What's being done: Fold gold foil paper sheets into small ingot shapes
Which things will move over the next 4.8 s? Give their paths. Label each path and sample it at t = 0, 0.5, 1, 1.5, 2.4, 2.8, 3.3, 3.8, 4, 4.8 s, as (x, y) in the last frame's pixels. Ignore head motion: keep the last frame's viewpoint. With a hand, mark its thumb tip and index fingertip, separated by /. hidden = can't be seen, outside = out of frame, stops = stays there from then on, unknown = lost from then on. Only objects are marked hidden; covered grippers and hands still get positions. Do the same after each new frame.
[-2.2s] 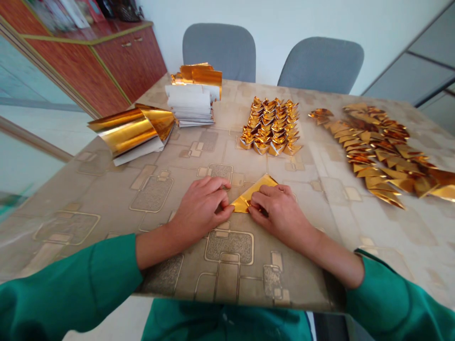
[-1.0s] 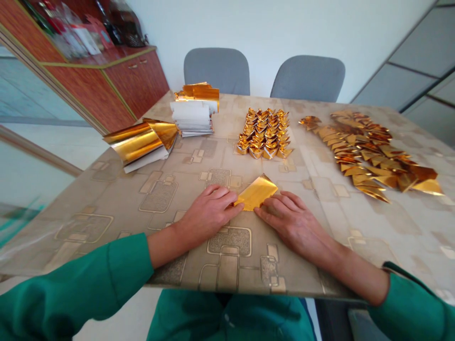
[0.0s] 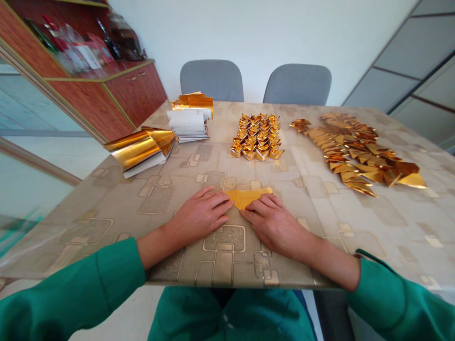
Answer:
left hand: (228, 214)/(234, 205) (231, 210)/(236, 201) (241, 205)/(235, 205) (238, 203)/(239, 203) (246, 219)/(239, 206) (242, 215)/(239, 205) (248, 217)/(241, 204) (246, 222)/(244, 207) (245, 220)/(246, 210) (245, 220)/(246, 210)
right hand: (251, 223)/(240, 216) (264, 214)/(254, 206) (249, 214)/(254, 202) (258, 211)/(254, 214) (256, 213)/(252, 212) (248, 208)/(250, 206) (248, 208)/(249, 207) (247, 209)/(250, 201) (248, 207)/(251, 199) (258, 210)/(253, 210)

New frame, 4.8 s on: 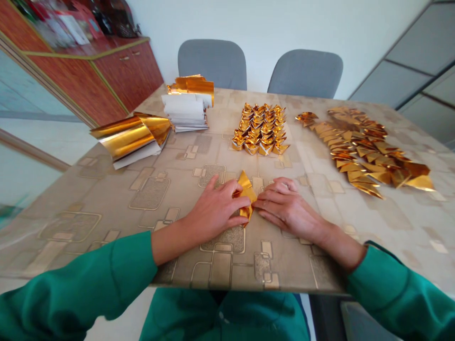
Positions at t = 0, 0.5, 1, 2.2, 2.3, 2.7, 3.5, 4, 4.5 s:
left hand: (245, 219)/(247, 208) (245, 226)/(244, 208) (247, 214)/(245, 207) (243, 213)/(240, 212) (241, 212)/(240, 211) (230, 220)/(237, 215) (238, 196)/(241, 194) (237, 213)/(241, 210) (236, 210)/(237, 212)
right hand: (260, 209)/(254, 209) (244, 220)/(253, 208) (251, 211)/(254, 204) (258, 199)/(260, 199) (253, 205)/(262, 199) (251, 206)/(261, 201) (262, 194)/(264, 197) (260, 212)/(256, 211) (251, 195)/(253, 197)

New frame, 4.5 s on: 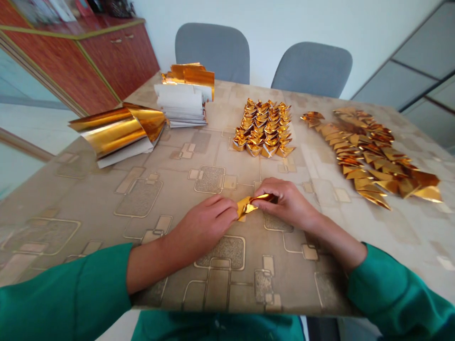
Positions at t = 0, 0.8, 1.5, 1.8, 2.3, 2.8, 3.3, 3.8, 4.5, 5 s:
left hand: (236, 220)/(236, 221) (233, 219)/(243, 214) (234, 222)/(242, 215) (232, 227)/(242, 217) (227, 228)/(243, 215) (225, 224)/(243, 216) (229, 225)/(240, 216) (231, 225)/(241, 217) (238, 211)/(240, 212) (243, 207)/(240, 203)
right hand: (253, 203)/(254, 204) (250, 199)/(253, 197) (248, 199)/(252, 195) (247, 200)/(251, 198) (246, 206)/(250, 195) (254, 200)/(255, 201) (254, 189)/(252, 191) (263, 183)/(262, 183) (255, 200)/(255, 194) (255, 198)/(261, 201)

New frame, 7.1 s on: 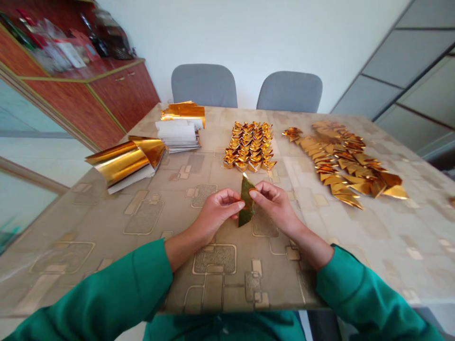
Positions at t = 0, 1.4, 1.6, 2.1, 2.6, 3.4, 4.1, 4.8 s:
folded gold foil paper: (246, 200) (239, 193) (238, 192) (238, 193) (240, 194) (239, 197) stops
right hand: (250, 193)/(256, 201) (247, 202)/(252, 209) (246, 204)/(252, 207) (244, 203)/(252, 205) (244, 207)/(253, 208) (245, 204)/(252, 208) (247, 202)/(253, 201) (244, 204)/(253, 207)

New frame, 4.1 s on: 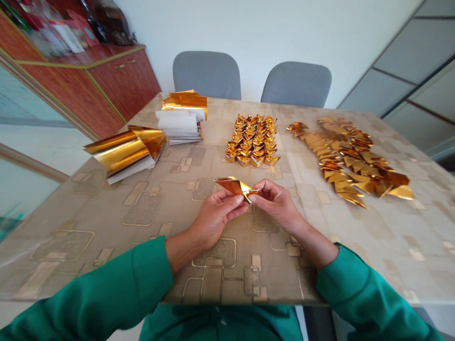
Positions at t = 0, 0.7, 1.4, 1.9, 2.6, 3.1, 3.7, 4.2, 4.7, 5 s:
left hand: (246, 197)/(243, 194) (249, 202)/(244, 198) (244, 198)/(242, 194) (244, 197)/(241, 194) (244, 196)/(240, 193) (243, 197)/(240, 193) (246, 198)/(229, 198) (244, 200)/(248, 193) (236, 185)/(232, 186) (235, 189)/(233, 188)
right hand: (249, 197)/(255, 196) (245, 199)/(254, 202) (247, 196)/(254, 202) (244, 201)/(252, 204) (248, 195)/(253, 204) (243, 203)/(248, 207) (251, 191)/(259, 206) (254, 188)/(260, 204) (262, 182)/(258, 194) (249, 200)/(239, 189)

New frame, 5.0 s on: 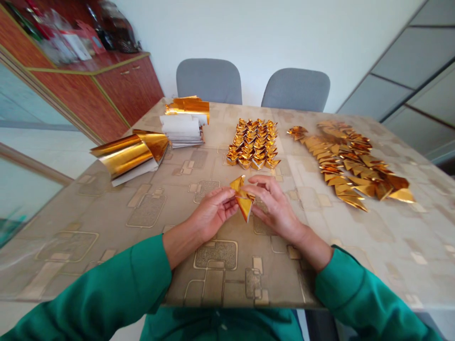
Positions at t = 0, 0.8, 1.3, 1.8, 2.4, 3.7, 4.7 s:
left hand: (236, 191)/(234, 190) (244, 198)/(237, 199) (248, 203)/(241, 203) (248, 202)/(248, 200) (251, 203)/(245, 202) (246, 200)/(241, 201) (246, 200)/(237, 200)
right hand: (250, 202)/(240, 191) (250, 198)/(255, 204) (251, 200)/(256, 206) (252, 202)/(256, 209) (247, 201)/(249, 205) (248, 199)/(251, 201) (254, 195)/(255, 205)

